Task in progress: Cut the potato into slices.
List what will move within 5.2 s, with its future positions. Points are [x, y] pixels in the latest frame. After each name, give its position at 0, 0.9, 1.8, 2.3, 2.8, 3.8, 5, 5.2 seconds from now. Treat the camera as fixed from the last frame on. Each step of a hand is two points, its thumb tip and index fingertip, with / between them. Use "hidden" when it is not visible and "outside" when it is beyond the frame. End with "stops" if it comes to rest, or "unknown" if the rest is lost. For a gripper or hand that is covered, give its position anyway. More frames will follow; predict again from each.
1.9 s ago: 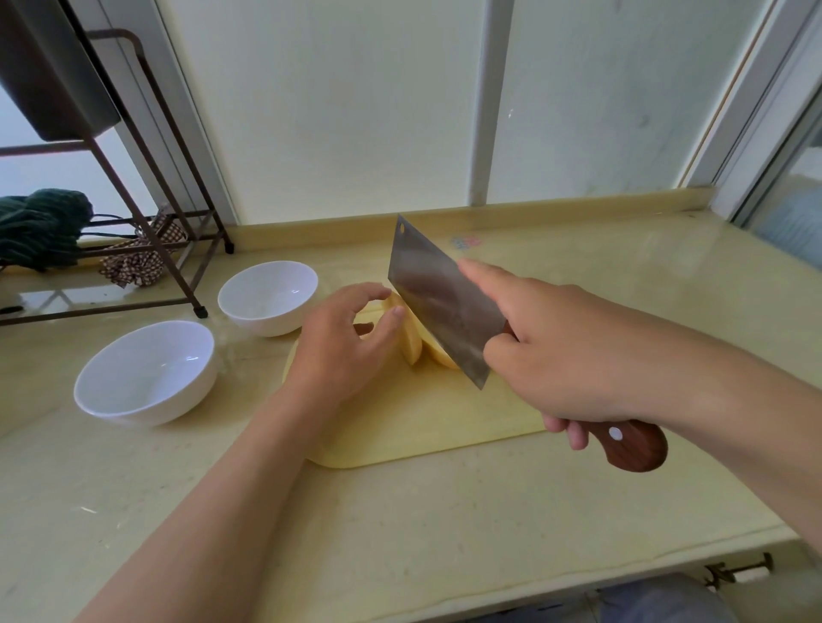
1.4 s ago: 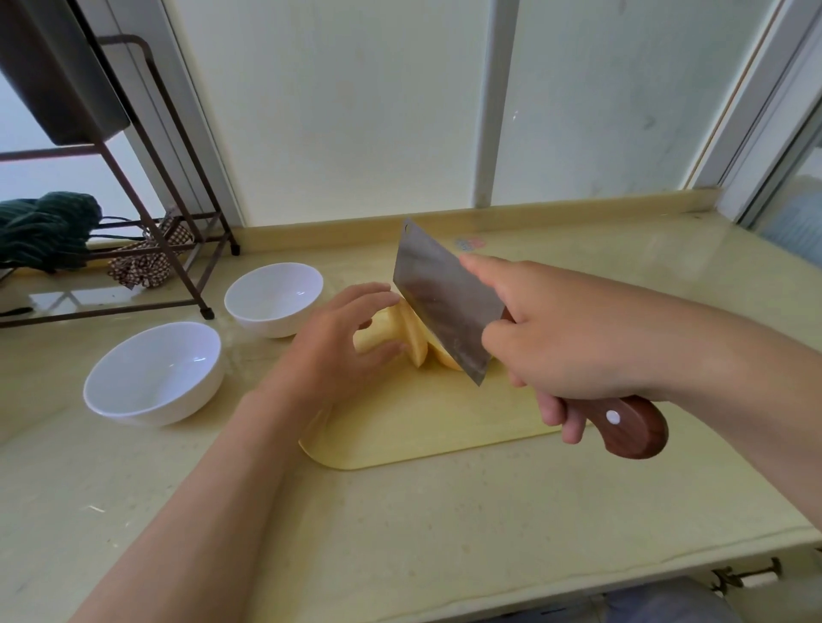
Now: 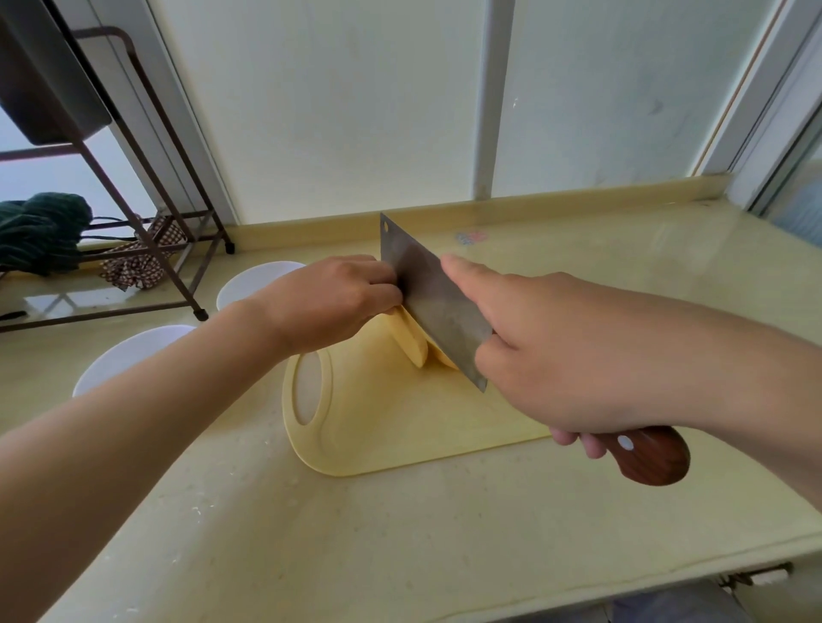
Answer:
cleaver with wooden handle: [444, 304] [435, 301] [424, 299] [420, 326] [422, 338] [412, 352] [464, 296] [502, 260]
peeled potato: [411, 335] [409, 333] [408, 331] [397, 358] [396, 364] [390, 366] [386, 384] [398, 386]
left hand: [389, 298]/[382, 305] [380, 296]/[379, 306] [384, 302]/[381, 306] [383, 326]/[373, 333] [390, 327]/[378, 333] [367, 339]/[363, 341] [369, 418]/[379, 353] [405, 381]/[398, 315]
right hand: [490, 328]/[428, 251] [486, 317]/[418, 270] [465, 306]/[399, 249] [464, 337]/[404, 288] [466, 359]/[402, 286] [449, 367]/[398, 296] [521, 321]/[468, 235] [556, 293]/[516, 206]

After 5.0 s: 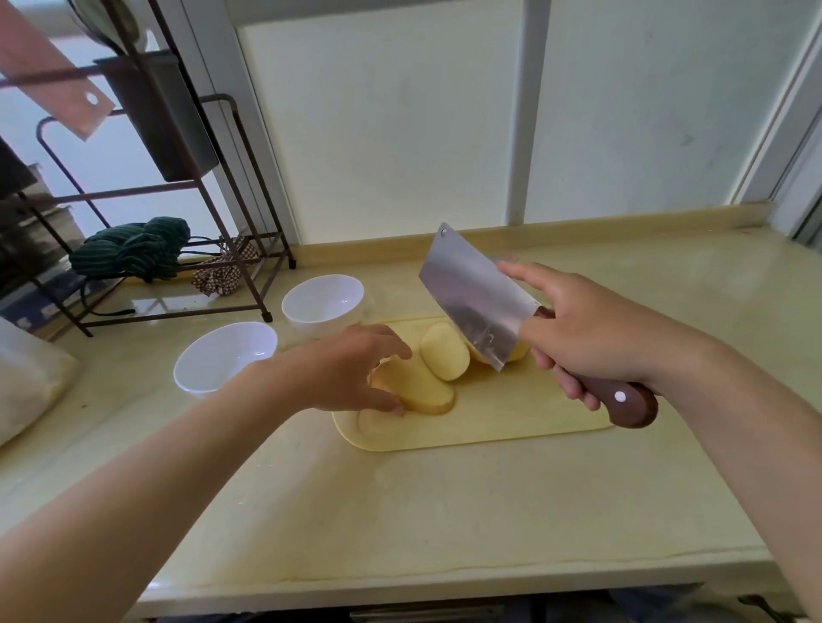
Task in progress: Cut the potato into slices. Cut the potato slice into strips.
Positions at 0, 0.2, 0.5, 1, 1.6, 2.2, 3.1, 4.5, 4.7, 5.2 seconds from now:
cleaver with wooden handle: [485, 302] [520, 273] [536, 255] [540, 281] [523, 312] [475, 303] [525, 288] [585, 277] [565, 287] [538, 298]
peeled potato: [417, 379] [427, 381] [427, 381] [427, 381] [445, 368] [427, 369] [423, 381] [430, 376] stops
large oval potato slice: hidden [491, 332] [491, 332] [491, 332] [473, 340] [435, 346] hidden hidden [454, 346] [454, 346]
left hand: [402, 407]/[412, 354] [433, 376]/[431, 321] [486, 372]/[492, 293] [467, 374]/[452, 305] [479, 380]/[450, 307] [446, 349]/[403, 317] [478, 344]/[468, 335] [494, 304]/[514, 299] [466, 320]/[481, 313] [436, 431]/[445, 329]
right hand: [534, 325]/[491, 252] [567, 303]/[533, 228] [574, 293]/[552, 224] [584, 312]/[552, 248] [563, 334]/[533, 280] [524, 328]/[482, 260] [562, 324]/[540, 263] [616, 322]/[601, 255] [601, 330]/[581, 263] [576, 333]/[563, 273]

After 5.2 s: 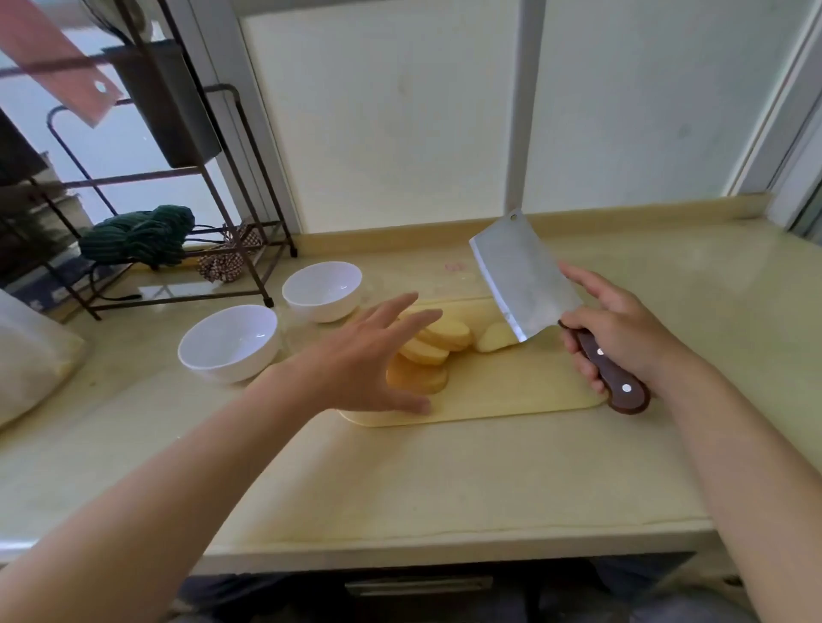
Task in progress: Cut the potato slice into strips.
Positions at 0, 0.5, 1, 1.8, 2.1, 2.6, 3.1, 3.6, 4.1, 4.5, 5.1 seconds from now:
cleaver with wooden handle: [529, 283] [524, 284] [525, 284] [523, 284] [525, 282] [525, 283] [526, 284] [567, 266] [608, 248] [599, 248] [585, 250]
large oval potato slice: [446, 329] [446, 329] [443, 320] [443, 325] [443, 325] [443, 325] [443, 325] [515, 329] [520, 318] [487, 296] [486, 302]
left hand: [427, 408]/[438, 311] [437, 388]/[442, 313] [425, 353]/[420, 322] [444, 371]/[392, 358] [444, 366]/[396, 342] [411, 373]/[396, 325] [386, 396]/[381, 341] [519, 359]/[519, 313] [500, 318]/[520, 305] [462, 289]/[474, 282] [487, 325]/[463, 296]
right hand: [565, 316]/[554, 258] [561, 320]/[548, 262] [562, 320]/[547, 263] [561, 320]/[545, 262] [562, 320]/[546, 261] [563, 321]/[545, 260] [562, 322]/[545, 261] [594, 308]/[584, 248] [626, 294]/[631, 232] [617, 299]/[617, 232] [605, 302]/[602, 234]

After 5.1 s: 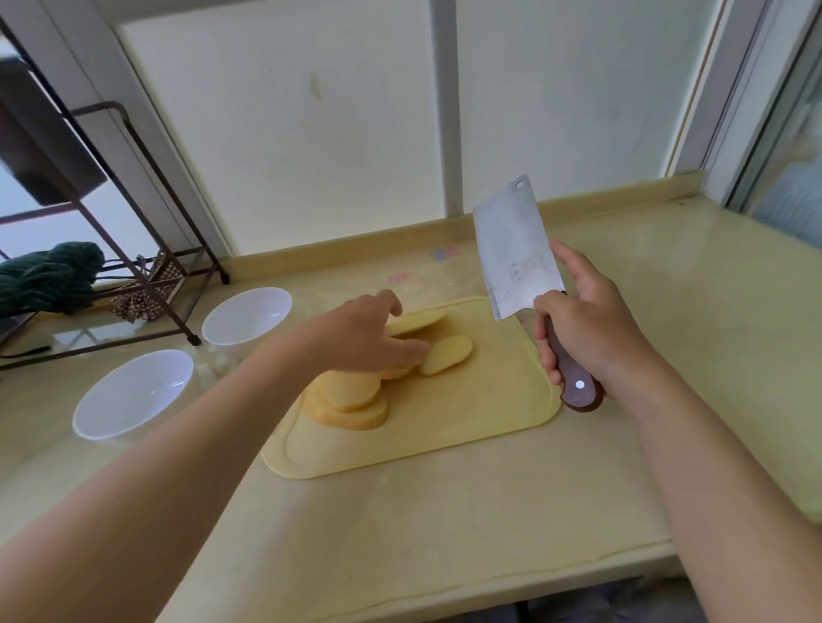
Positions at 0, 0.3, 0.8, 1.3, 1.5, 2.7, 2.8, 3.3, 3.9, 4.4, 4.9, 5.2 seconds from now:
cleaver with wooden handle: [520, 254] [517, 257] [507, 260] [483, 272] [463, 283] [441, 246] [440, 249] [437, 254] [458, 241] [476, 232] [474, 234] [478, 239]
peeled potato: [353, 390] [356, 390] [365, 385] [367, 384] [367, 384] [339, 370] [338, 369] [333, 359] [322, 350] stops
small potato slice: [446, 355] [446, 355] [446, 355] [446, 355] [446, 355] [446, 355] [446, 355] [446, 355] [446, 355] [450, 362] [455, 369] [464, 381]
left hand: [427, 345]/[403, 312] [416, 372]/[393, 336] [365, 449]/[397, 350] [375, 431]/[370, 363] [380, 425]/[366, 370] [374, 353]/[330, 332] [370, 349]/[326, 330] [351, 380]/[316, 348] [436, 354]/[422, 320] [441, 355]/[445, 355] [455, 382]/[458, 347] [465, 397]/[465, 366]
right hand: [545, 308]/[536, 235] [543, 312]/[535, 236] [536, 313]/[524, 239] [519, 321]/[498, 249] [503, 330]/[479, 260] [477, 289]/[464, 224] [476, 290]/[463, 225] [474, 295]/[460, 230] [494, 284]/[479, 216] [507, 279]/[500, 210] [507, 284]/[491, 214] [512, 287]/[490, 218]

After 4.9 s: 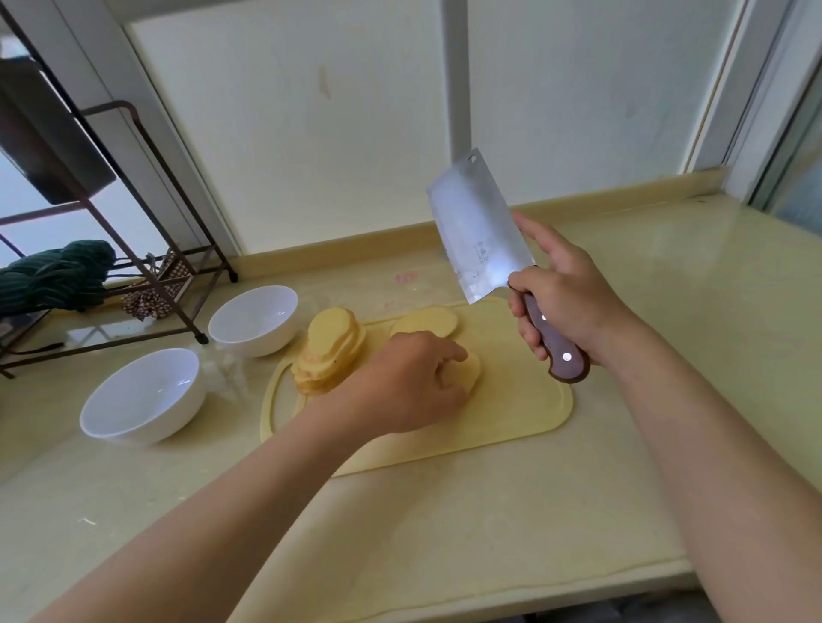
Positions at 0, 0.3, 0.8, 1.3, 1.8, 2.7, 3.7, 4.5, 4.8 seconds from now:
cleaver with wooden handle: [483, 233] [487, 238] [529, 285] [520, 329] [530, 348] [519, 342] [514, 339] [518, 352] [518, 355]
small potato slice: [462, 371] [472, 383] [494, 357] [501, 361] [505, 363] [509, 366] [501, 364] stops
left hand: [462, 385]/[465, 349] [472, 401]/[473, 368] [494, 367]/[494, 358] [498, 372]/[502, 361] [502, 369]/[497, 363] [507, 367]/[507, 361] [490, 366]/[491, 374] stops
right hand: [517, 285]/[501, 212] [522, 288]/[500, 216] [571, 321]/[530, 242] [558, 356]/[522, 278] [573, 378]/[528, 291] [556, 378]/[513, 296] [563, 363]/[517, 281] [568, 379]/[517, 295] [568, 384]/[515, 301]

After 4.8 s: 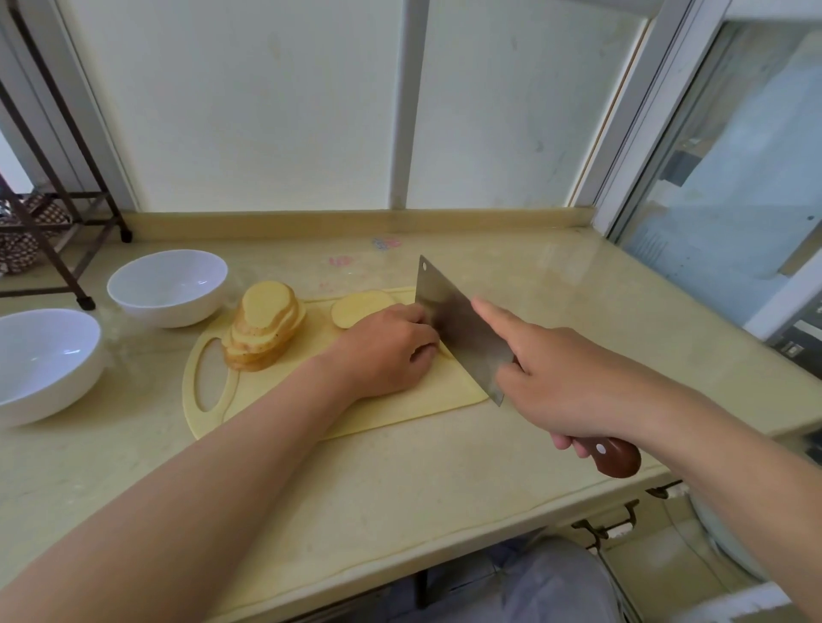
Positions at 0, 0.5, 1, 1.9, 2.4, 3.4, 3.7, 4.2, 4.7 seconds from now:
cleaver with wooden handle: [467, 333] [436, 305] [470, 330] [489, 304] [504, 290] [530, 268] [513, 284] [473, 317] [479, 321]
small potato slice: [439, 347] [436, 348] [433, 349] [434, 345] [444, 338] [451, 343] [433, 348] [418, 342] [426, 349]
left hand: [433, 345]/[429, 353] [430, 348]/[428, 359] [423, 349]/[419, 358] [416, 347]/[411, 359] [415, 347]/[413, 351] [443, 344]/[459, 342] [410, 352]/[449, 333] [411, 352]/[383, 351] [406, 352]/[415, 338]
right hand: [508, 357]/[467, 286] [466, 329]/[439, 269] [509, 351]/[474, 285] [531, 326]/[496, 265] [552, 314]/[518, 246] [563, 306]/[547, 238] [549, 320]/[528, 251] [511, 342]/[474, 277] [522, 341]/[480, 278]

